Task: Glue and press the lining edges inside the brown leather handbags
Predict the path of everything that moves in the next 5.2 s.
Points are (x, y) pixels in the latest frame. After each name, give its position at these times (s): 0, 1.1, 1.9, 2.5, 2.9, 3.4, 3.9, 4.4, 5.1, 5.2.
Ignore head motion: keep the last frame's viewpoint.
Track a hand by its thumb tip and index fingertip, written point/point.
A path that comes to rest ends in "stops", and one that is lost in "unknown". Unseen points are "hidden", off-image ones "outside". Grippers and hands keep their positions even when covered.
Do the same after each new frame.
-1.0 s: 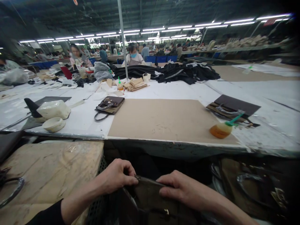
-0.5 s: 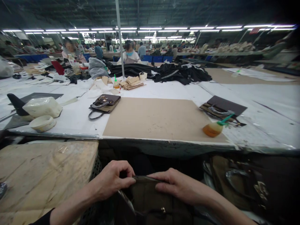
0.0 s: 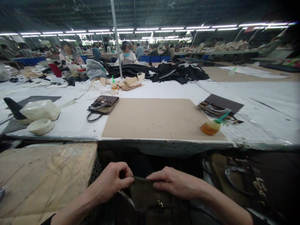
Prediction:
brown leather handbag with olive lining: (152, 202) (148, 203) (143, 201) (163, 206) (161, 203) (160, 202) (152, 197) (151, 197) (156, 208) (158, 205)
left hand: (133, 179)/(130, 181) (130, 179)/(127, 181) (124, 189)/(123, 167) (144, 186)/(146, 189) (143, 184)/(148, 184) (147, 184)/(146, 181) (133, 177)/(135, 180) (131, 179)/(135, 186) (137, 203)/(145, 172) (134, 203)/(140, 185)
right hand: (155, 189)/(146, 191) (144, 183)/(152, 191) (140, 184)/(143, 188) (160, 192)/(150, 184) (154, 182)/(151, 184) (151, 181)/(151, 186) (151, 179)/(152, 188) (154, 175)/(151, 184) (148, 175)/(139, 172) (149, 179)/(138, 177)

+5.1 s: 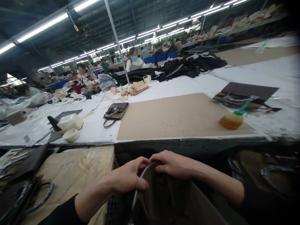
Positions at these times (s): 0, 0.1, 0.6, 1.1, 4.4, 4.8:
brown leather handbag with olive lining: (166, 199) (168, 196) (165, 193) (158, 202) (171, 185) (179, 179)
left hand: (148, 192)/(155, 168) (145, 192)/(150, 178) (133, 207)/(137, 208) (135, 207)/(138, 212) (149, 179)/(149, 162) (173, 168)/(174, 163)
right hand: (158, 171)/(150, 168) (159, 174)/(149, 172) (159, 174)/(151, 173) (143, 195)/(138, 197) unknown

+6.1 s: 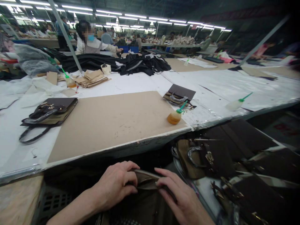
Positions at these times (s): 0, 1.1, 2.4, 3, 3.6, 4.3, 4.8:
brown leather handbag with olive lining: (143, 200) (143, 207) (142, 205) (141, 201) (140, 201) (145, 210) (142, 216)
left hand: (136, 192)/(135, 189) (141, 187)/(138, 180) (137, 189)/(133, 194) (137, 176)/(133, 178) (137, 175)/(133, 177) (138, 177)/(131, 182) (137, 180)/(130, 184)
right hand: (165, 188)/(157, 184) (165, 195)/(155, 196) (157, 188)/(156, 182) (157, 186)/(153, 183) (157, 186)/(154, 186) (161, 194)/(153, 194) (159, 200)/(152, 196)

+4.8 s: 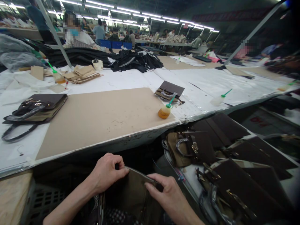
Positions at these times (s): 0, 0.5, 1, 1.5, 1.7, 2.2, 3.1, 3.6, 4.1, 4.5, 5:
brown leather handbag with olive lining: (131, 198) (132, 196) (131, 204) (133, 205) (133, 206) (134, 210) (122, 194) (115, 194) (117, 193) (120, 191) (119, 193)
left hand: (127, 168)/(121, 172) (129, 167)/(133, 172) (141, 181)/(144, 181) (144, 181)/(143, 181) (145, 183)/(144, 183) (146, 186)/(143, 187) (113, 170)/(116, 168) (99, 178)/(103, 171) (106, 175)/(107, 176) (108, 172)/(108, 174) (108, 171)/(108, 173)
right hand: (146, 183)/(141, 181) (147, 184)/(139, 182) (145, 185)/(140, 185) (151, 186)/(148, 200) (150, 188)/(148, 199) (150, 193)/(146, 202) (142, 174)/(136, 158) (115, 179)/(107, 173) (116, 175)/(119, 178) (118, 172)/(121, 176) (116, 173)/(123, 177)

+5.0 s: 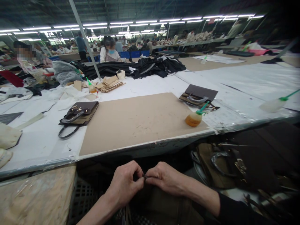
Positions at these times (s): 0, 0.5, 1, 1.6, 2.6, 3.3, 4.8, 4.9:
brown leather handbag with olive lining: (154, 204) (146, 211) outside outside outside outside outside outside
left hand: (140, 178)/(141, 180) (124, 195)/(130, 179) outside/(138, 216) (131, 221)/(138, 209) (134, 210)/(134, 216) outside/(132, 213) outside outside
right hand: (148, 181)/(156, 188) (150, 187)/(145, 189) (161, 207)/(148, 203) (147, 214)/(142, 204) (146, 206)/(155, 209) (140, 211)/(150, 213) outside outside

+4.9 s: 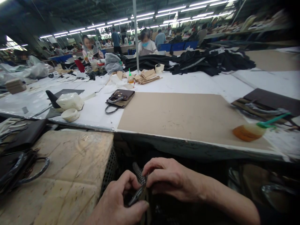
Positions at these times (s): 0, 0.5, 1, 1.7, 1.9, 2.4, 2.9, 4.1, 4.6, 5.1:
brown leather handbag with olive lining: (164, 208) (162, 210) (159, 212) (157, 216) (159, 218) (164, 212) (181, 208) (187, 211) (189, 207) (196, 214)
left hand: (142, 205)/(137, 194) (141, 204)/(136, 196) (140, 201)/(138, 198) (141, 198)/(138, 199) (139, 198)/(136, 202) (146, 198)/(142, 192) (147, 190)/(142, 190) (151, 185)/(152, 186) (159, 183)/(161, 184) (166, 185)/(167, 187)
right hand: (155, 192)/(148, 191) (148, 195)/(148, 194) (147, 196)/(147, 195) (148, 193)/(152, 193) (147, 198)/(146, 183) (147, 193)/(150, 196) (168, 190)/(158, 186) (179, 186)/(169, 188) (180, 183)/(175, 188) (191, 189)/(182, 193)

